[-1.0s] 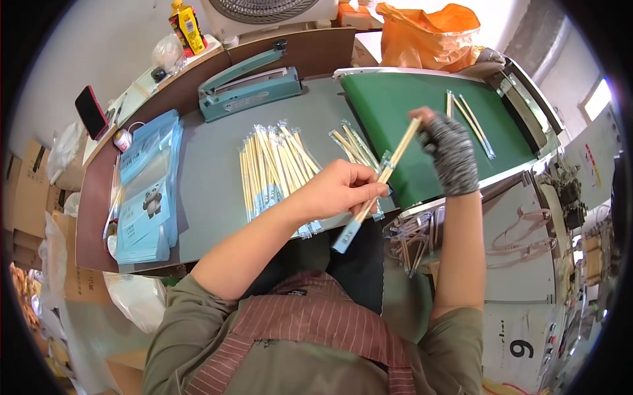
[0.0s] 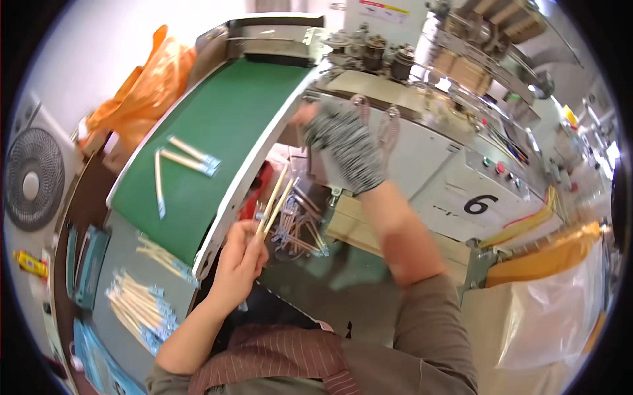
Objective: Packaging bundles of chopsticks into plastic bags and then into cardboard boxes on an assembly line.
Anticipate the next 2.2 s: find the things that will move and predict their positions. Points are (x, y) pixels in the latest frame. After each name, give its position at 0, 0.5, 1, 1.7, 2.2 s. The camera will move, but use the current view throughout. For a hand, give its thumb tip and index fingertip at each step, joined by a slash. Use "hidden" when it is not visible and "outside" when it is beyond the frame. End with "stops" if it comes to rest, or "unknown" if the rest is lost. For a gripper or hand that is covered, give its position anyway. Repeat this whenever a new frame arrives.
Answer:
chopsticks in a clear and blue wrapper: (265, 225) (296, 219) (115, 147) hidden hidden
left hand: (255, 235)/(260, 240) (285, 232)/(295, 241) (113, 145)/(111, 147) (108, 224)/(100, 213) outside
right hand: (299, 136)/(296, 121) (346, 147)/(337, 148) (484, 151)/(490, 139) (239, 169)/(228, 149) (163, 263)/(149, 238)

